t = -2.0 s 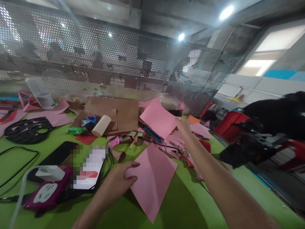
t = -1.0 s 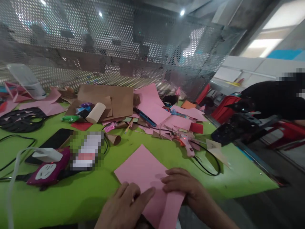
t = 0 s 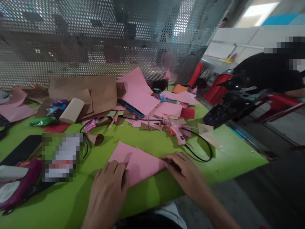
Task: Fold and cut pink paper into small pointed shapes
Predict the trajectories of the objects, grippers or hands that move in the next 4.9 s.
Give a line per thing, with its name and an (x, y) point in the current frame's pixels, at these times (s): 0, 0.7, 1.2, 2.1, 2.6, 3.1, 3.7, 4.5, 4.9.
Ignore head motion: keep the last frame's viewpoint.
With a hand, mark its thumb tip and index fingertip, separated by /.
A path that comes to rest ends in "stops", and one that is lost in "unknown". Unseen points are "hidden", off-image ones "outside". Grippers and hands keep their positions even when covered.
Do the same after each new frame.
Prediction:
pink paper sheet: (135, 164) (135, 163) (135, 163) (134, 167) (136, 164) (134, 165) (133, 164) (129, 166) (128, 167)
left hand: (125, 171)/(125, 176) (123, 169)/(126, 172) (124, 171)/(126, 170) (122, 178)/(120, 178) unknown
right hand: (166, 162)/(161, 160) (164, 159)/(160, 158) (165, 160)/(162, 158) (164, 165)/(163, 158) (169, 165)/(169, 167) (173, 169)/(163, 163) (177, 176)/(163, 165) (174, 180)/(163, 167) (172, 179)/(162, 168)

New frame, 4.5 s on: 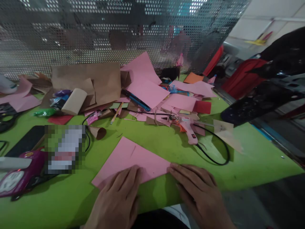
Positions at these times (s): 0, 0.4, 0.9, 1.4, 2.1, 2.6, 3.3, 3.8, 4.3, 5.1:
pink paper sheet: (131, 163) (131, 165) (130, 164) (131, 164) (129, 165) (131, 165) (126, 146) (130, 143) (133, 151) (136, 151)
left hand: (131, 193)/(143, 172) (144, 206)/(151, 177) (151, 209)/(148, 181) (120, 206)/(133, 182) (124, 216)/(129, 189) (124, 215)/(129, 189) (90, 157)/(74, 131) (107, 131)/(112, 131) (103, 137)/(103, 136) (103, 137)/(107, 124)
right hand: (181, 184)/(169, 169) (179, 183)/(169, 169) (153, 209)/(144, 181) (175, 192)/(165, 173) (166, 176)/(161, 164) (138, 156)/(137, 143) (129, 139)/(130, 125) (134, 131)/(133, 122) (137, 134)/(139, 131) (137, 129)/(139, 128)

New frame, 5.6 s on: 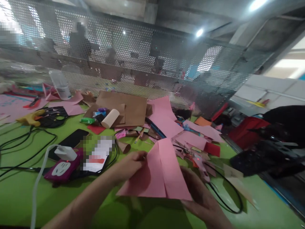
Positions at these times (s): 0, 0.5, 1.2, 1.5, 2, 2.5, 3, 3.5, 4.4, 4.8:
pink paper sheet: (157, 177) (166, 193) (162, 184) (158, 196) (155, 187) (156, 181) stops
right hand: (180, 192)/(176, 167) (201, 190)/(197, 167) (185, 200)/(174, 196) (192, 211)/(176, 202) (185, 202)/(178, 202) (178, 188)/(188, 201) (176, 188)/(182, 196) (180, 189)/(180, 181) (174, 195)/(168, 179) (157, 183)/(157, 168)

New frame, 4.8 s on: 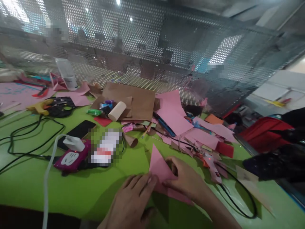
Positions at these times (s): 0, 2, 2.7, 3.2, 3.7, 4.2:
pink paper sheet: (163, 177) (167, 155) (152, 177) (152, 177) (143, 175) (147, 182)
left hand: (146, 204)/(157, 177) (155, 144)/(153, 139) (156, 197)/(167, 180) (148, 192)/(165, 173) (146, 190)/(162, 174) (149, 200)/(159, 206)
right hand: (166, 180)/(166, 166) (169, 153)/(173, 156) (165, 129)/(165, 126) (163, 124)/(165, 119) (162, 132)/(162, 127) (170, 130)/(166, 122)

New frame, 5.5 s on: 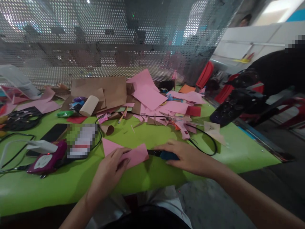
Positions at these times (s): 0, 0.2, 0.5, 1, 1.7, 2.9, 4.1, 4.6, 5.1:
pink paper sheet: (125, 155) (125, 154) (124, 154) (122, 154) (122, 155) (124, 156) (132, 154) (133, 154) (134, 152)
blue and black utility knife: (164, 155) (164, 155) (160, 155) (154, 155) (152, 157) (148, 163) (152, 164) (148, 167) (166, 157)
left hand: (128, 158)/(130, 153) (127, 158)/(130, 153) (122, 157)/(133, 149) (138, 174)/(143, 155) (140, 181)/(144, 157) (142, 184)/(145, 158) (134, 167)/(142, 154) (135, 166)/(143, 153) (137, 162)/(138, 144)
right hand: (167, 161)/(154, 148) (171, 160)/(154, 150) (169, 160)/(152, 151) (166, 159)/(153, 153) (167, 162)/(154, 157) (166, 168)/(151, 159) (168, 168)/(161, 164) (163, 173)/(155, 169) (180, 161)/(175, 154)

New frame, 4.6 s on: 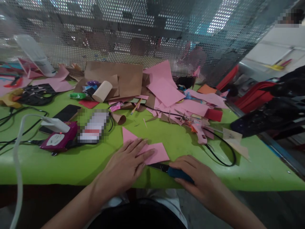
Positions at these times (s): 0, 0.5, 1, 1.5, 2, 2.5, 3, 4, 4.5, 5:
blue and black utility knife: (174, 172) (196, 164) (187, 162) (173, 169) (170, 168) (166, 170) (165, 169) (165, 166) (162, 165) (158, 165)
left hand: (146, 163)/(155, 150) (147, 158)/(151, 140) (147, 158)/(156, 146) (151, 160)/(158, 148) (145, 155)/(154, 145) (146, 156)/(154, 145) (144, 153)/(150, 139) (137, 159)/(139, 144) (139, 156)/(147, 146) (139, 157)/(147, 145)
right hand: (176, 175)/(167, 169) (196, 167)/(191, 158) (190, 164)/(184, 156) (175, 173)/(166, 165) (174, 171)/(165, 165) (169, 172)/(160, 166) (169, 172)/(160, 165) (167, 168)/(160, 161) (165, 168)/(157, 160) (160, 169)/(154, 162)

